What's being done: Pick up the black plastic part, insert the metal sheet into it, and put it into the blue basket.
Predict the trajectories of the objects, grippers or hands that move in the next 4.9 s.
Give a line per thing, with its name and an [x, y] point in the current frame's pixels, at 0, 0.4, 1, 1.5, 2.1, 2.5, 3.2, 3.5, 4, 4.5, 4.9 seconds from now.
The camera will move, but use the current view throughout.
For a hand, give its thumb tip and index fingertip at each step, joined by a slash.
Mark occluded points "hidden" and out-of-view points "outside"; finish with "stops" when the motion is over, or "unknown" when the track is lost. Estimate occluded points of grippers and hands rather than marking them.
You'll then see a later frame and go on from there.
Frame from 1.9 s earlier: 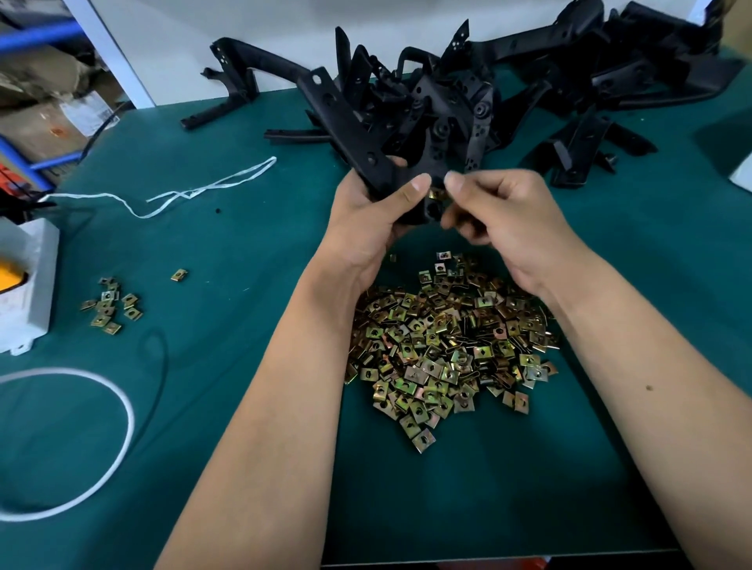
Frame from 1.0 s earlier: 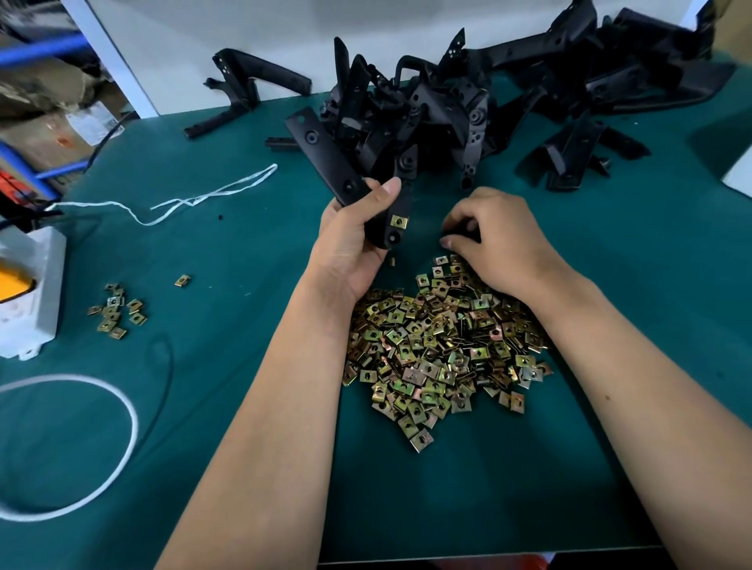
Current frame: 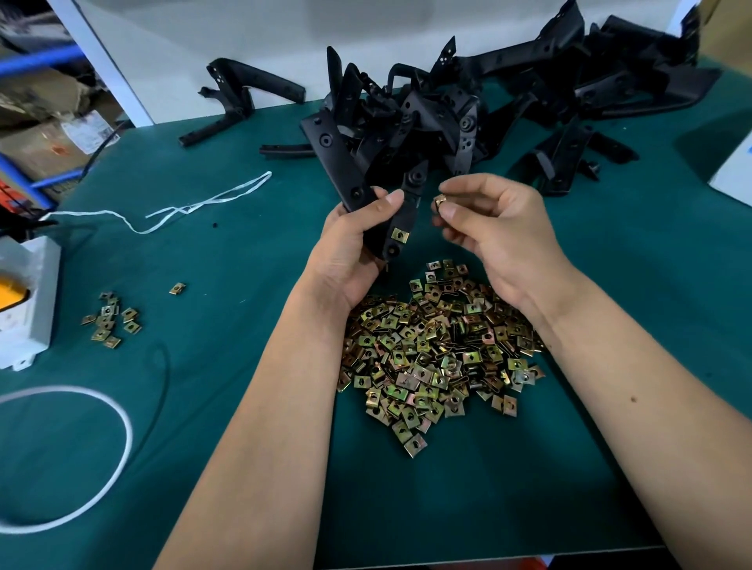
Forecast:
black angled plastic part: [357, 195] [362, 197] [378, 196] [387, 192] [383, 194] [420, 179] outside outside outside hidden hidden
brass metal clip: [401, 235] [404, 239] [417, 242] [428, 243] [433, 235] hidden hidden hidden hidden hidden hidden
left hand: [404, 201]/[390, 199] [411, 207]/[395, 204] [422, 210]/[409, 202] [433, 210]/[417, 205] [429, 209]/[416, 203] [465, 200]/[444, 192] outside outside outside outside [379, 193]/[377, 180]
right hand: [439, 213]/[440, 194] [430, 223]/[436, 204] [439, 220]/[447, 201] [449, 217]/[453, 198] [450, 204]/[444, 209] [478, 183]/[469, 211] outside outside outside outside [411, 213]/[408, 181]

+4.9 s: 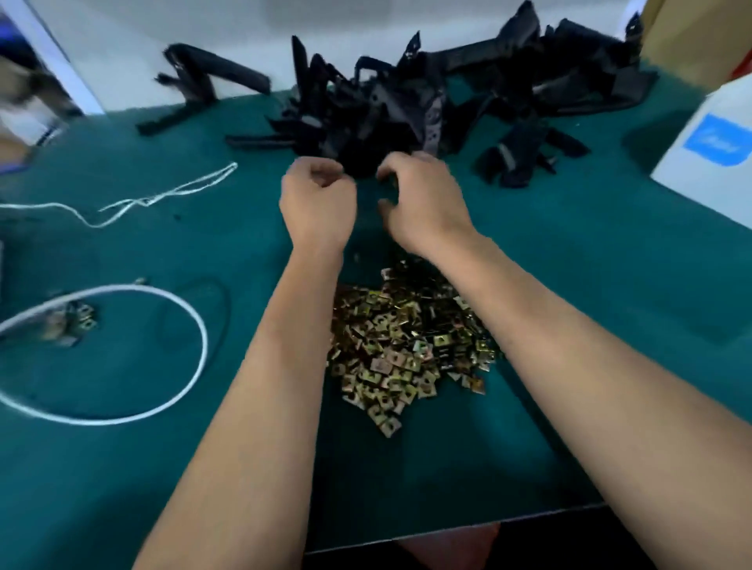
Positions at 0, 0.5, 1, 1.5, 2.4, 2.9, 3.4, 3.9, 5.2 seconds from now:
black angled plastic part: hidden [331, 152] [357, 168] [370, 143] [291, 134] [323, 138] [342, 220] [351, 235] [357, 227]
left hand: [346, 183]/[344, 171] [295, 185]/[291, 184] [345, 203]/[343, 165] [372, 188]/[333, 136] [280, 123]/[288, 131] [354, 133]/[326, 106] [343, 197]/[365, 198] [356, 215]/[390, 220] [369, 211]/[392, 215]
right hand: [378, 203]/[375, 172] [329, 163]/[325, 169] [348, 182]/[351, 147] [400, 115]/[401, 105] [389, 261]/[394, 253] [420, 200]/[424, 205] [422, 193]/[419, 206] [415, 180]/[400, 191] [413, 187]/[401, 195]

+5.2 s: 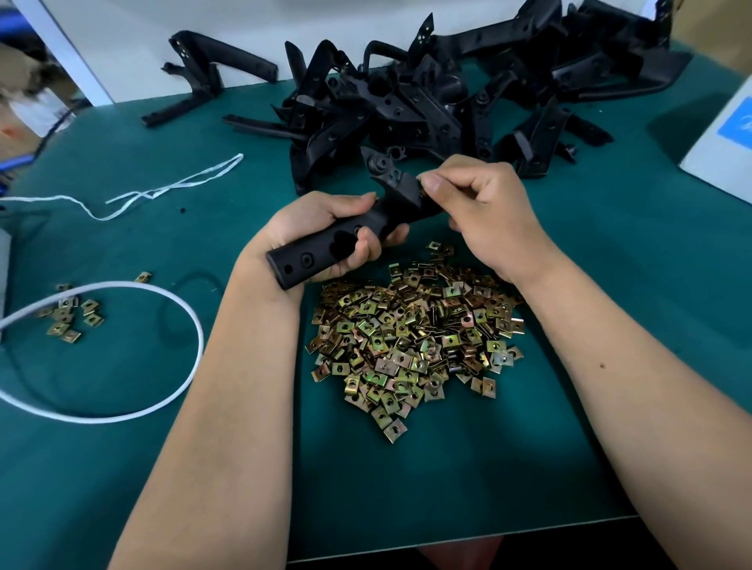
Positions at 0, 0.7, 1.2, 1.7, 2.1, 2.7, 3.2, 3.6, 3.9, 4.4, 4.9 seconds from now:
black angled plastic part: [367, 221] [372, 217] [394, 168] [317, 167] [327, 167] [356, 175] [368, 179] [360, 177] stops
silvery metal clip: [419, 179] [423, 183] [402, 186] [382, 190] [385, 194] [413, 212] [424, 211] [417, 212] [417, 220] [419, 214] [421, 214]
brass metal clip: hidden hidden hidden hidden [421, 200] [435, 173] [439, 174] [428, 175] [420, 181] [424, 177] [425, 178]
left hand: [379, 204]/[404, 208] [379, 199]/[409, 204] [396, 170]/[401, 152] [376, 179]/[359, 157] [379, 180]/[348, 170] [412, 197]/[396, 181] [420, 197]/[425, 187] [409, 201]/[412, 196] [411, 206]/[421, 198] [417, 200]/[419, 194] [415, 202]/[414, 193]
right hand: [426, 179]/[412, 187] [408, 196]/[417, 177] [415, 179]/[427, 206] [424, 244]/[441, 244] [426, 198]/[423, 193] [442, 161]/[433, 182] [444, 164]/[439, 188] [429, 176]/[427, 181] [422, 181]/[426, 196] [440, 170]/[425, 188] [440, 173]/[423, 194]

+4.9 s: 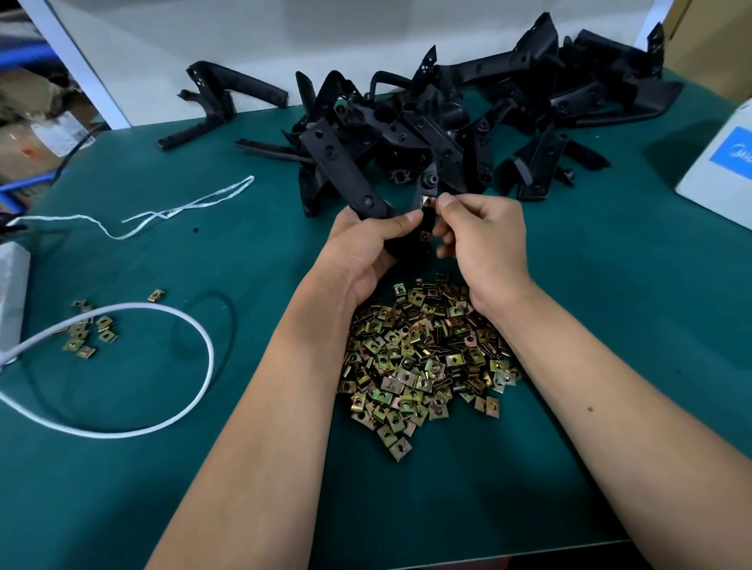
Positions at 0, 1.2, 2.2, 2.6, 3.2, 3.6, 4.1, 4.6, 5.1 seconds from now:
black angled plastic part: [369, 202] outside outside hidden hidden hidden hidden hidden hidden
black angled plastic part: hidden hidden hidden hidden [353, 161] [352, 168] [321, 186] [342, 195] [350, 196]
left hand: [420, 225]/[419, 216] outside outside outside [322, 214]/[314, 188] [331, 216]/[321, 185] [373, 204]/[356, 195] [386, 208]/[382, 196] [397, 220]/[395, 197]
right hand: [444, 197]/[427, 217] outside outside outside [370, 223]/[368, 206] [343, 180]/[351, 182] [476, 262]/[497, 264] [427, 224]/[424, 212] [423, 213]/[421, 202]

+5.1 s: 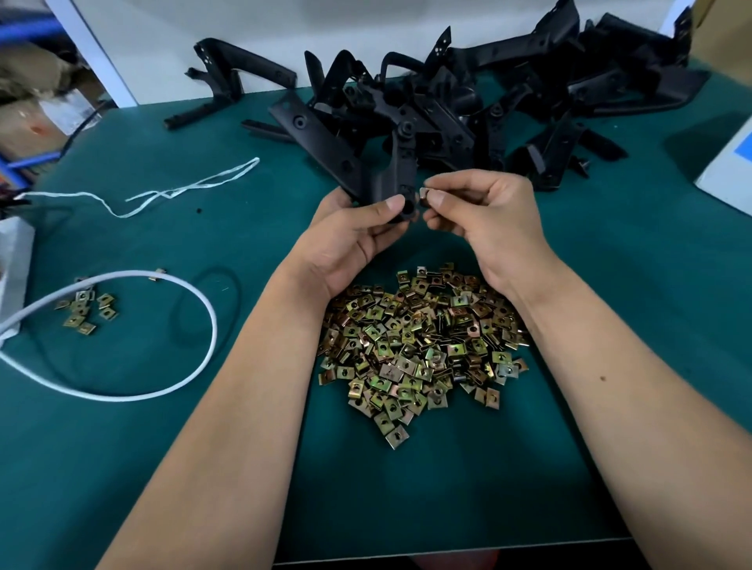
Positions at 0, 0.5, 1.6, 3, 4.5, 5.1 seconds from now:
black angled plastic part: [355, 179] [364, 183] [367, 185] [376, 173] [355, 183] [355, 186]
coppery metal clip: [424, 194] [421, 201] [422, 205] [423, 200] [411, 221] [408, 226]
left hand: [403, 205]/[402, 182] [405, 208]/[408, 186] [407, 214]/[415, 197] [422, 214]/[420, 191] [408, 202]/[392, 185] [409, 204]/[392, 191]
right hand: [430, 199]/[429, 187] [425, 205]/[425, 195] [425, 207]/[435, 199] [428, 198]/[426, 209] [440, 190]/[441, 173] [432, 196]/[437, 179]

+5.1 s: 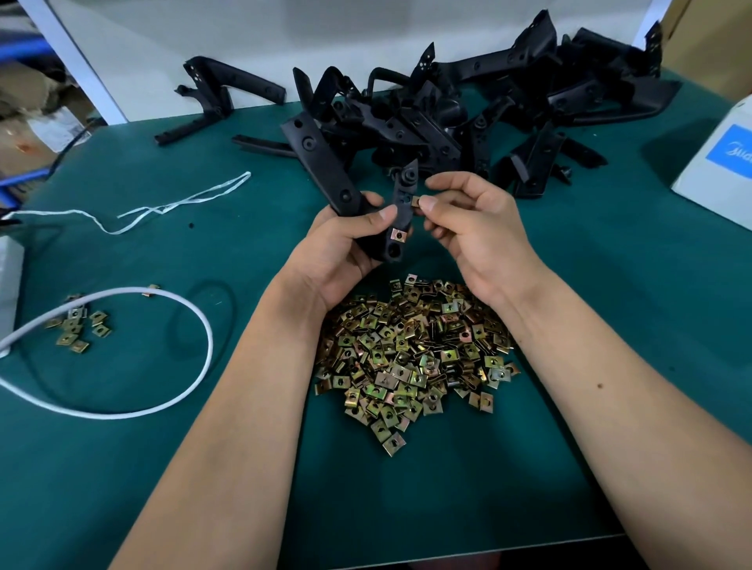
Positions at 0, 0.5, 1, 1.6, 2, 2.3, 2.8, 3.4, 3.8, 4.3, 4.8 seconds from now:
black angled plastic part: [345, 199] [348, 200] [348, 200] [353, 200] [352, 200] [364, 196] outside outside outside outside hidden
left hand: [398, 214]/[382, 203] [397, 217]/[385, 204] [401, 221]/[388, 208] [404, 225]/[385, 207] [406, 222]/[387, 206] [415, 226]/[395, 216] outside outside outside outside [443, 183]/[440, 176]
right hand: [421, 207]/[425, 190] [417, 211]/[431, 195] [417, 212]/[431, 199] [415, 213]/[420, 206] [430, 215]/[412, 207] [405, 198]/[415, 225] outside outside outside outside [482, 207]/[491, 185]

